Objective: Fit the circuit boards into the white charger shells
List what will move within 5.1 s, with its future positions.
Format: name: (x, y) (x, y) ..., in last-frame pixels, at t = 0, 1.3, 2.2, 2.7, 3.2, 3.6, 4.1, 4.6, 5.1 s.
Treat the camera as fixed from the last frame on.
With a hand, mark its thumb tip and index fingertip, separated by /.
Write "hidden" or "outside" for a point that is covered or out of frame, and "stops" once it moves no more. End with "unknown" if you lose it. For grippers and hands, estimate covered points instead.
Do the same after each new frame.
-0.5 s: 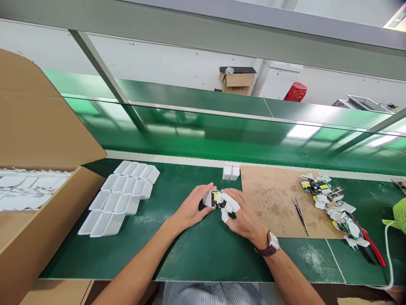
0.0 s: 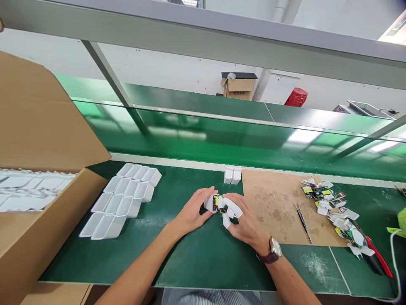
white charger shell: (209, 202) (213, 205) (213, 201) (219, 204) (217, 203) (217, 203) (216, 204) (216, 204) (220, 207)
circuit board with plug cap: (220, 204) (219, 206) (214, 191) (211, 200) (208, 204) (208, 204) (217, 191) (222, 189) (219, 200)
left hand: (214, 211)/(216, 189) (214, 211)/(219, 194) (214, 211)/(205, 181) (217, 220)/(211, 188) (211, 205)/(210, 197) (211, 205)/(211, 197) (218, 215)/(210, 190) (218, 218)/(209, 189) (215, 213)/(220, 205)
right hand: (229, 214)/(224, 198) (222, 217)/(223, 197) (222, 207)/(214, 201) (222, 210)/(214, 203) (219, 210)/(215, 199) (220, 210)/(221, 194) (223, 201)/(216, 199) (222, 202)/(219, 200) (217, 216)/(220, 189)

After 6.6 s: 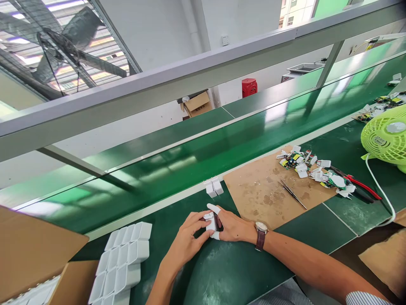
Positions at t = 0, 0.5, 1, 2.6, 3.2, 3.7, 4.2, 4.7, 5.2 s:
white charger shell: (211, 224) (202, 212) (203, 191) stops
white charger shell: (138, 252) (138, 252) (138, 252) (199, 220) (199, 220) (200, 219) (200, 219) (199, 221) (202, 224)
left hand: (211, 230)/(213, 226) (200, 219)/(201, 213) (205, 197)/(204, 191) (198, 233)/(199, 224) (200, 232)/(200, 223) (199, 231)/(201, 222) (199, 231)/(201, 222) (198, 234)/(198, 219) (204, 236)/(202, 220)
right hand: (211, 237)/(206, 205) (214, 235)/(207, 205) (215, 232)/(209, 219) (337, 189)/(331, 177) (286, 184)/(283, 172) (277, 177)/(272, 168) unknown

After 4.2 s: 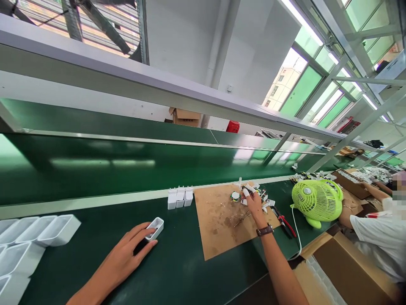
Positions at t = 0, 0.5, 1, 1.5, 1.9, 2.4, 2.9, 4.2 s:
white charger shell: (155, 229) (154, 229) (158, 233) (164, 238) (162, 237) (155, 233) stops
circuit board with plug cap: hidden (209, 224) (209, 224) (198, 228) (188, 231) (177, 219) (178, 221) (167, 231)
left hand: (152, 240)/(156, 231) (151, 243)/(155, 227) (157, 247)/(161, 227) (161, 251)/(163, 223) (163, 248)/(163, 220) (158, 243)/(154, 214) (159, 248)/(157, 227) (160, 239)/(162, 219)

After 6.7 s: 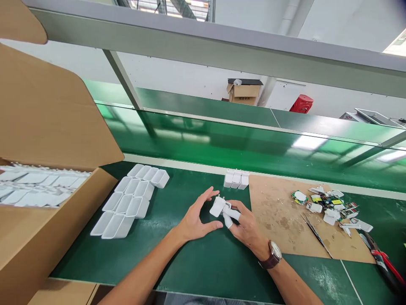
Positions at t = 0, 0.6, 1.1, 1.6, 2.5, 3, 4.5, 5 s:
white charger shell: (223, 210) (221, 211) (222, 211) (222, 210) (225, 215) (223, 213) (221, 180) (221, 180)
circuit board with plug cap: (217, 207) (213, 213) (213, 212) (224, 198) (225, 209) (223, 208) hidden hidden
white charger shell: (160, 178) (160, 178) (160, 178) (160, 178) (160, 178) (160, 178) (163, 180) (206, 199)
left hand: (220, 223)/(213, 190) (219, 218)/(216, 205) (220, 219)/(217, 206) (221, 220)/(217, 200) (223, 223)/(228, 216) (228, 223)/(226, 215) (165, 180)/(162, 179) (212, 203)/(202, 207)
right hand: (227, 218)/(220, 210) (226, 219)/(220, 209) (225, 219)/(219, 209) (230, 206)/(223, 212) (220, 223)/(226, 193) (220, 226)/(225, 194) (224, 223)/(221, 203) (262, 209)/(260, 196)

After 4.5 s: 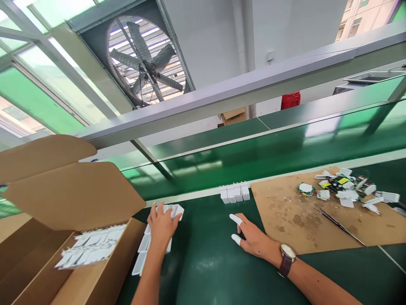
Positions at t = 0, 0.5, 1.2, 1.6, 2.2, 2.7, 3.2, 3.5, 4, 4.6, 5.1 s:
white charger shell: (177, 212) (215, 218) (219, 223) stops
circuit board with plug cap: (306, 189) (306, 189) (273, 212) (274, 214) (227, 220) stops
left hand: (178, 211)/(176, 211) (219, 220)/(213, 226) (221, 228)/(218, 215) (228, 240)/(220, 211) (223, 227)/(218, 210) (224, 228)/(221, 211) stops
right hand: (236, 236)/(228, 217) (267, 212)/(263, 200) (275, 207)/(271, 206) (279, 220)/(270, 205) (237, 226)/(223, 212) (238, 228)/(225, 213) stops

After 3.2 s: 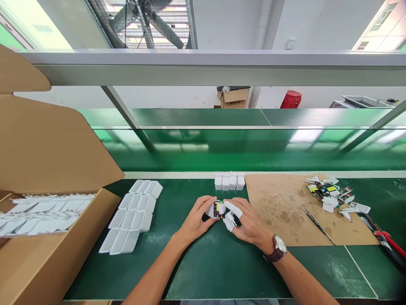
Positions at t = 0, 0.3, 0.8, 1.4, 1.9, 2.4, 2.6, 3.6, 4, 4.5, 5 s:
white charger shell: (211, 210) (211, 210) (211, 210) (211, 210) (211, 210) (211, 210) (211, 210) (212, 210) (215, 213) (219, 213) (223, 212)
left hand: (216, 216)/(217, 199) (217, 216)/(217, 199) (217, 217)/(217, 200) (216, 217)/(217, 200) (216, 217)/(217, 200) (217, 217)/(217, 199) (217, 217)/(217, 199) (217, 217)/(218, 200) (219, 219)/(221, 202) (219, 221)/(217, 195) (222, 229)/(208, 192)
right hand: (231, 219)/(224, 202) (232, 219)/(224, 203) (232, 217)/(226, 202) (232, 219)/(226, 204) (232, 219)/(225, 203) (232, 218)/(224, 203) (231, 219)/(224, 202) (231, 218)/(223, 202) (227, 219)/(223, 204) (226, 220)/(219, 209) (229, 216)/(219, 208)

